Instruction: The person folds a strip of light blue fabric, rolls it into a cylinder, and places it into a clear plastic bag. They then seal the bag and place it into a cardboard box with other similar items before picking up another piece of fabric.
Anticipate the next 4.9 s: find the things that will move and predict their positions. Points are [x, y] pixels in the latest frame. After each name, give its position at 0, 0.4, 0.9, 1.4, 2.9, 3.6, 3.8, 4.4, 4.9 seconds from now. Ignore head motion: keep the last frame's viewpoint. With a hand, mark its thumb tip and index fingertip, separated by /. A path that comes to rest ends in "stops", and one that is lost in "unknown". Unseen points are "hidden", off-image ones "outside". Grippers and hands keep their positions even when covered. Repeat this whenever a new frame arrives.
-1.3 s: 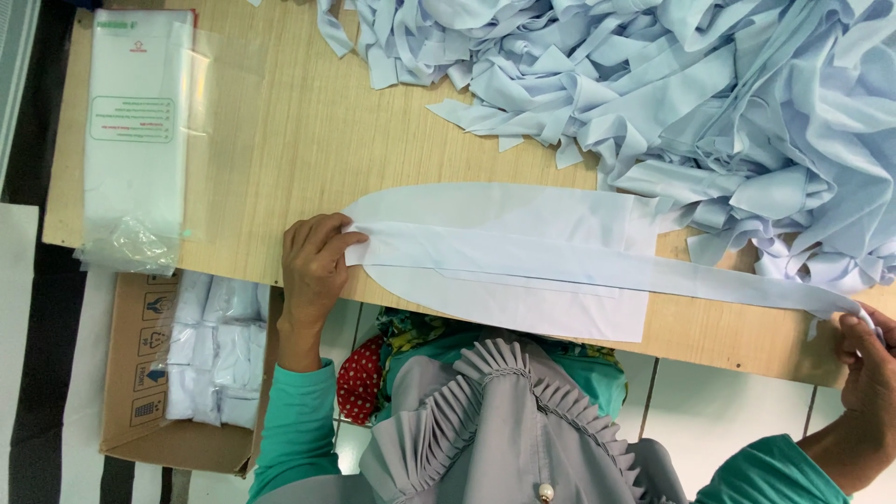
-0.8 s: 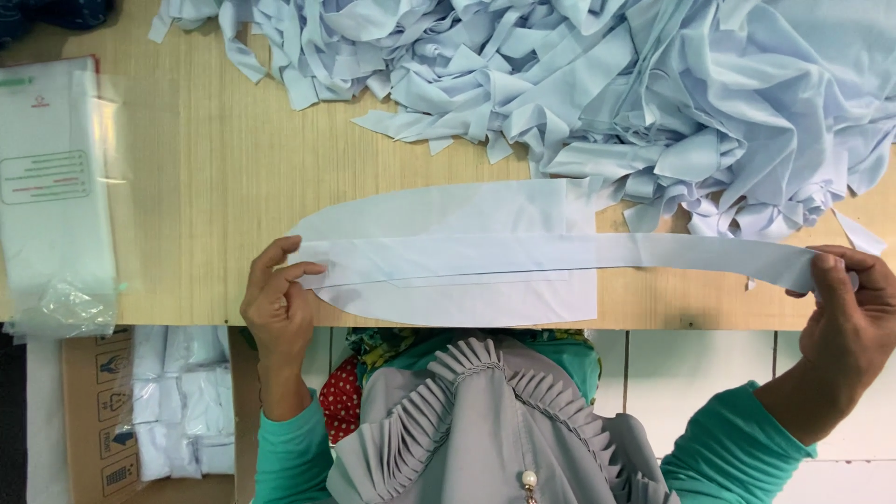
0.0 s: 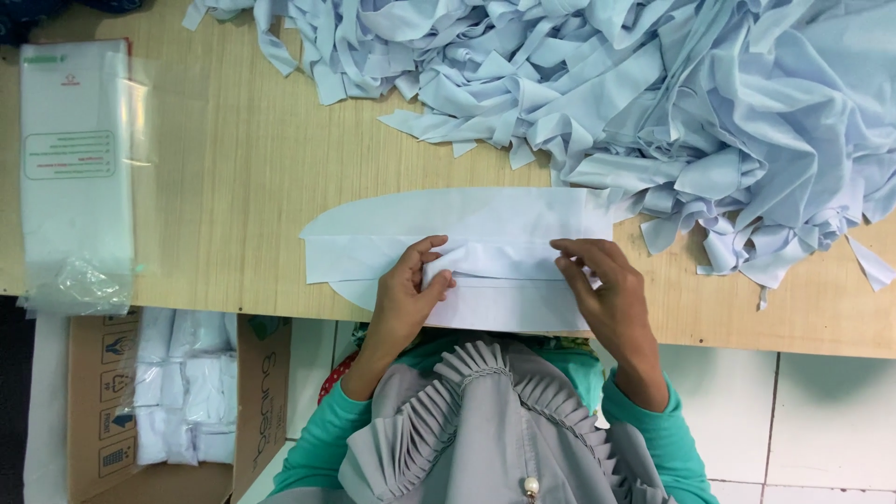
left hand: [446, 276]/[440, 239] [397, 263]/[388, 231] [377, 250]/[376, 236] [327, 210]/[333, 190] [331, 231]/[332, 228] [327, 244]/[333, 243] [329, 237]/[348, 230] [505, 265]/[514, 249] [503, 264]/[511, 248]
right hand: [564, 262]/[555, 244] [577, 269]/[575, 254] [585, 258]/[580, 246] [577, 207]/[582, 172] [584, 261]/[580, 256] [585, 268]/[580, 263] [584, 271]/[578, 265] stops

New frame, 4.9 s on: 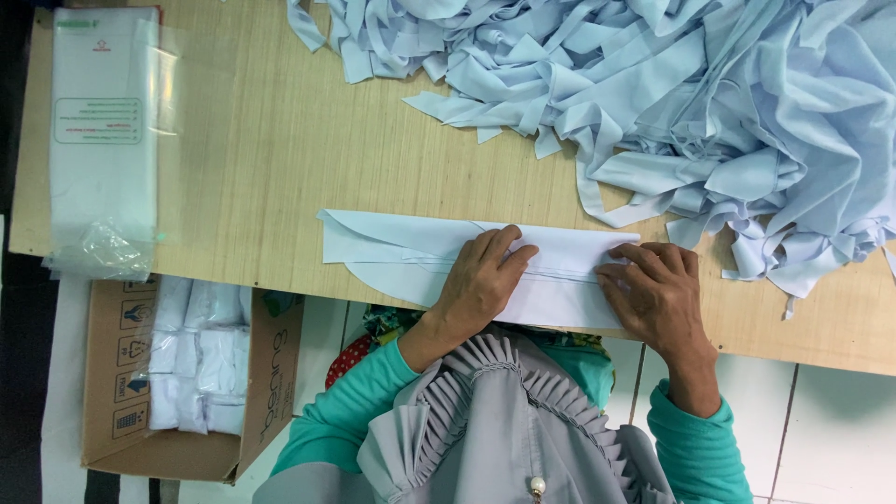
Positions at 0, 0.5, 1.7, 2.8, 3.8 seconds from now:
left hand: [523, 262]/[532, 246] [525, 280]/[528, 237] [371, 235]/[360, 201] [373, 283]/[383, 271] [354, 240]/[345, 239]
right hand: [602, 277]/[601, 269] [598, 280]/[598, 274] [533, 256]/[520, 249] [527, 245]/[512, 247] [527, 244]/[511, 244]

